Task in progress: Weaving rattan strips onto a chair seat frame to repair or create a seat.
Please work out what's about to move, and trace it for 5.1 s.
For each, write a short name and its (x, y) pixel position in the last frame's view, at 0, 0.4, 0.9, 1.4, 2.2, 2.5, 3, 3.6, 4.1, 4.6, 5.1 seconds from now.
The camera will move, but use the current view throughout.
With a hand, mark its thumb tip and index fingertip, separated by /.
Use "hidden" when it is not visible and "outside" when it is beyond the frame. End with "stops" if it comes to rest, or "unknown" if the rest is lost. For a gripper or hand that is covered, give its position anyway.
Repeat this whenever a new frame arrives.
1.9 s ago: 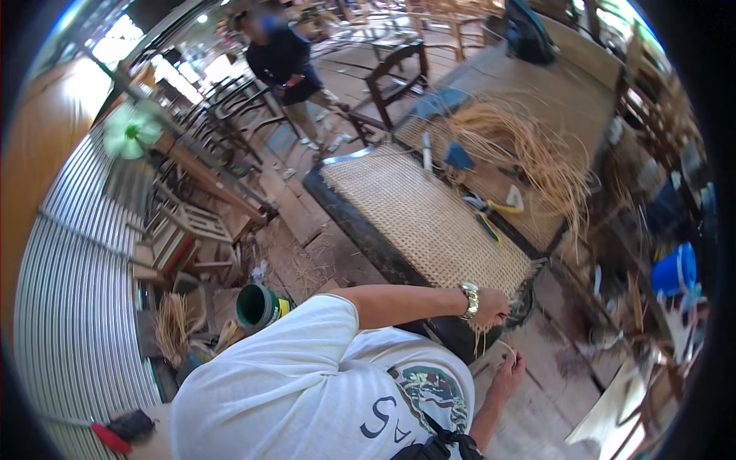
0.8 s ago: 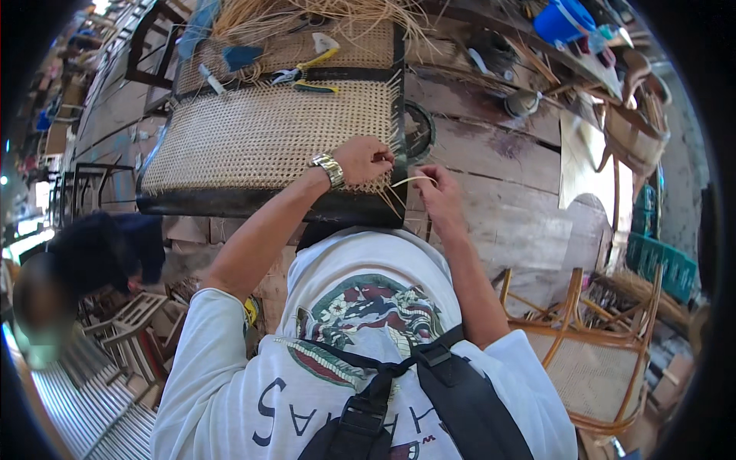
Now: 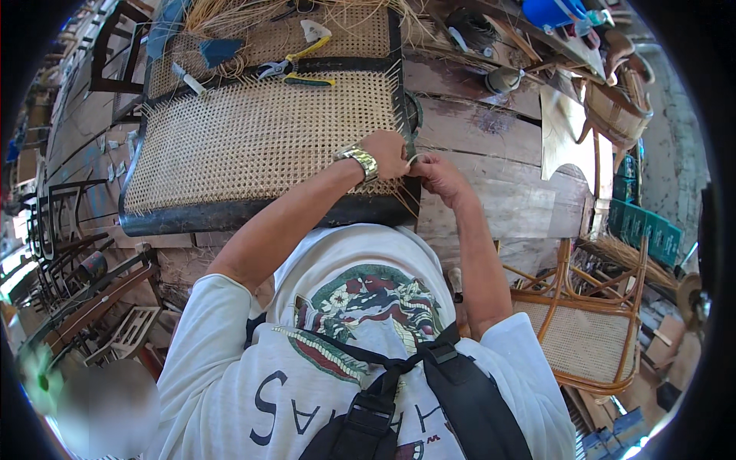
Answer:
short rattan strip: (415, 159) (410, 161) (412, 177) (289, 81) (214, 89) (343, 37) (305, 11) (342, 28) (516, 176) (487, 176) (438, 189)
black and yellow screwdriver: (292, 10) (292, 10) (292, 10) (292, 10) (292, 10) (292, 10) (291, 9) (330, 1) (481, 140) (457, 161) (454, 169)
small metal blade: hidden hidden hidden hidden hidden hidden hidden (418, 175) (407, 156) (396, 139) (401, 138)
left hand: (403, 165)/(394, 156) (400, 164)/(395, 157) (405, 169)/(405, 161) (429, 176)/(430, 171) (422, 174)/(431, 169) (417, 189)/(425, 184) (417, 189)/(418, 188) (403, 174)/(412, 172) (396, 162)/(391, 158) (397, 169)/(386, 161) (399, 168)/(389, 158)
right hand: (408, 170)/(417, 170) (408, 174)/(419, 173) (415, 175)/(427, 179) (292, 62)/(301, 66) (215, 73)/(227, 74) (350, 28)/(360, 34) (296, 13)/(316, 8) (343, 5)/(341, 2) (495, 136)/(486, 147) (468, 154)/(459, 168) (459, 160)/(455, 175)

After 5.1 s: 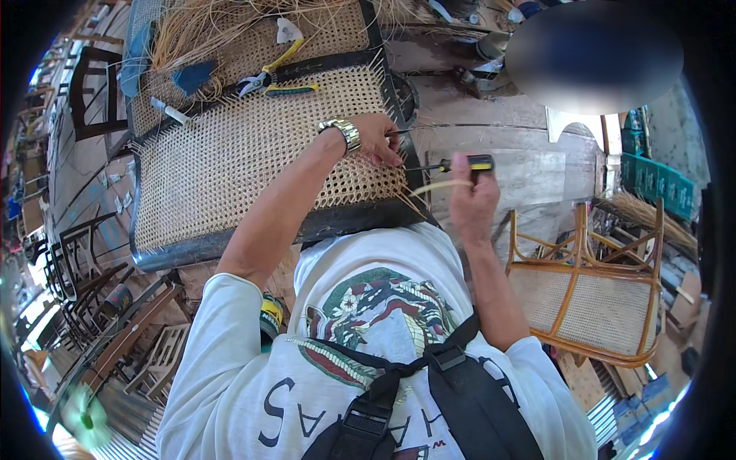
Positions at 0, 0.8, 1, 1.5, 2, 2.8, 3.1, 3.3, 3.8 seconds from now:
short rattan strip: (443, 184) (470, 165) (462, 175) (395, 185) (396, 165) (461, 206) (412, 230) (403, 243) (401, 234)
black and yellow screwdriver: (455, 164) (467, 167) (460, 174) (433, 167) (430, 143) (480, 191) (448, 206) (433, 210) (425, 207)
small metal blade: (398, 132) (405, 130) (404, 128) (403, 128) (406, 124) (408, 144) stops
left hand: (400, 164)/(389, 154) (406, 166)/(394, 156) (404, 168)/(393, 155) (405, 166)/(393, 154) (406, 161)/(392, 150) (400, 167)/(401, 165) (403, 168)/(398, 164) stops
right hand: (461, 151)/(458, 167) (479, 155)/(465, 176) (474, 164)/(460, 179) (426, 155)/(436, 156) (408, 148)/(420, 156) (481, 185)/(478, 186) (441, 200)/(449, 195) (425, 210)/(437, 200) (416, 205)/(431, 196)

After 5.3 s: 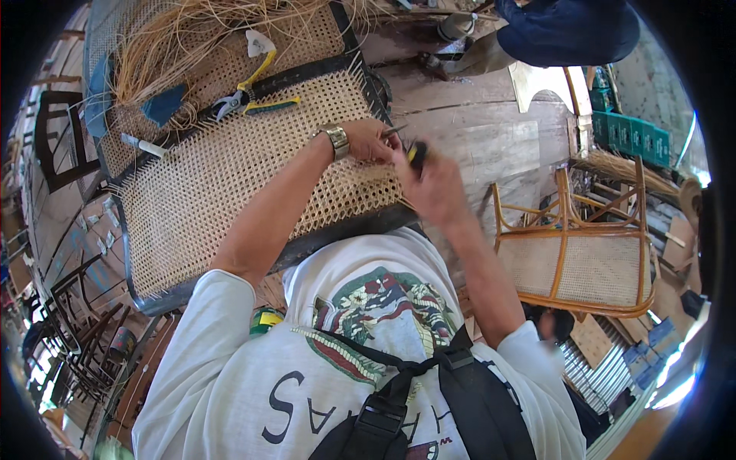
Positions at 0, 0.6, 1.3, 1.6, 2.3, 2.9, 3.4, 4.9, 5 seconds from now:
short rattan strip: (385, 164) (470, 213) (470, 203) (468, 213) (469, 207) (469, 209) (489, 199) (506, 192) (504, 193)
black and yellow screwdriver: (414, 158) (508, 176) (439, 184) (439, 186) (444, 182) (443, 183) (460, 178) (475, 168) (474, 170)
small metal blade: (394, 130) (393, 149) (391, 174) (386, 174) (383, 160) (386, 165) (391, 165) (392, 175) (394, 177)
left hand: (400, 157)/(395, 154) (401, 164)/(393, 159) (388, 175)/(395, 163) (385, 177)/(393, 167) (391, 168)/(392, 159) (385, 171)/(391, 161) (386, 170)/(390, 163) (385, 176)/(392, 164) (383, 177)/(393, 165)
right hand: (407, 145)/(419, 158) (522, 173)/(511, 172) (449, 182)/(437, 180) (447, 185)/(435, 178) (451, 180)/(441, 174) (451, 180)/(440, 176) (469, 177)/(458, 175) (487, 165)/(475, 164) (486, 166)/(473, 165)

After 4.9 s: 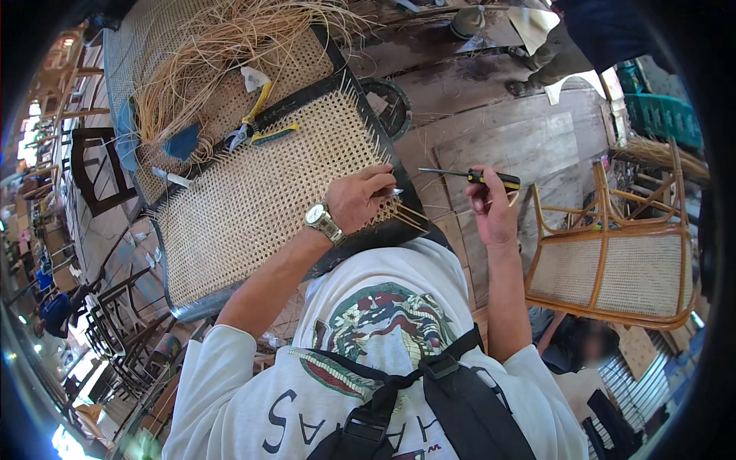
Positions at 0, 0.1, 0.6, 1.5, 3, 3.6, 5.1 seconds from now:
short rattan strip: (514, 199) (513, 200) (503, 200) (407, 195) (401, 150) (460, 171) (384, 154)
black and yellow screwdriver: (477, 176) (477, 178) (468, 177) (432, 161) (446, 121) (461, 173) (404, 144)
small metal blade: (393, 192) (395, 194) (394, 184) (393, 230) (389, 225) (385, 215) (393, 213)
left hand: (386, 195)/(392, 181) (385, 195)/(393, 182) (389, 191)/(394, 178) (385, 226)/(396, 203) (389, 217)/(395, 195) (378, 215)/(388, 188) (391, 216)/(392, 193)
right hand: (490, 171)/(478, 171) (489, 172)/(476, 173) (479, 171)/(469, 171) (411, 158)/(422, 161) (417, 115)/(431, 139) (457, 159)/(449, 172) (387, 150)/(400, 157)

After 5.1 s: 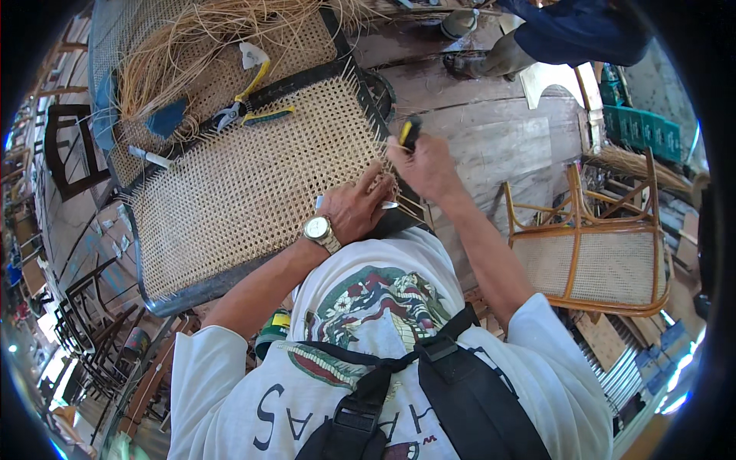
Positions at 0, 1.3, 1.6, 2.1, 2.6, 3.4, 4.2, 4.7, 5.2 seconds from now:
short rattan strip: (389, 146) (437, 182) (436, 191) (473, 169) (393, 142) (267, 119) (488, 89) (520, 219) (519, 220)
black and yellow screwdriver: (407, 138) (446, 168) (442, 175) (443, 163) (351, 132) (212, 109) stops
yellow-handled pruning shears: (243, 109) (243, 109) (243, 109) (243, 109) (243, 109) (243, 109) (452, 96) (486, 174) (479, 194)
small metal blade: (389, 205) (375, 188) (379, 178) (372, 180) (393, 172) (423, 161) (401, 114) (456, 184) (394, 169)
left hand: (386, 208)/(389, 186) (381, 190)/(383, 170) (382, 183)/(384, 169) (382, 183)/(373, 166) (397, 173)/(389, 168) (415, 180)/(408, 178) (421, 121)/(403, 109) (466, 201)/(460, 182) (395, 179)/(386, 171)
right hand: (393, 143)/(403, 151) (442, 158)/(435, 165) (436, 166)/(429, 171) (455, 153)/(439, 156) (371, 120)/(357, 100) (270, 125)/(273, 103) (484, 118)/(463, 121) (512, 199)/(478, 180) (489, 214)/(477, 210)

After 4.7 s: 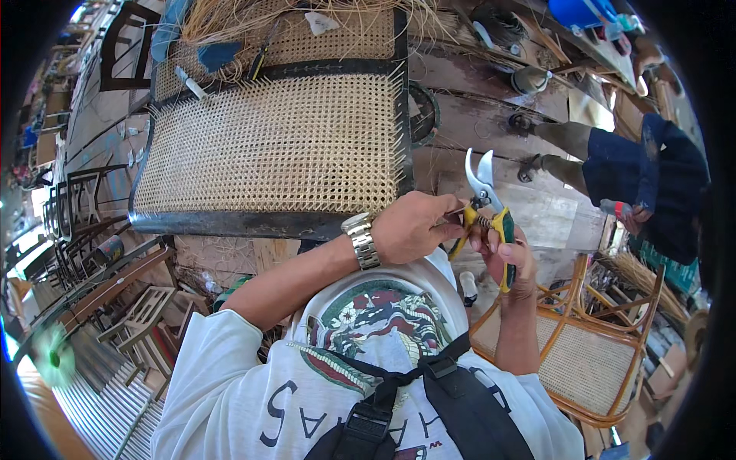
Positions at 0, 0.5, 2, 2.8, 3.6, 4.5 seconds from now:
short rattan strip: (506, 273) (505, 274) (409, 263) (430, 275) hidden (321, 158)
yellow-handled pruning shears: (485, 210) (472, 229) (412, 224) (415, 223) (299, 74) (288, 65)
small metal blade: (454, 212) (400, 175) (395, 176) (397, 175) hidden hidden
left hand: (457, 233)/(460, 212) (397, 186)/(393, 175) (398, 187)/(394, 186) (402, 186)/(397, 185) (411, 185)/(401, 186) (261, 66)/(245, 75)
right hand: (505, 249)/(478, 217) (476, 255)/(467, 248) (402, 243)/(410, 228) (405, 240)/(412, 226) (311, 92)/(315, 56) (326, 131)/(326, 131)

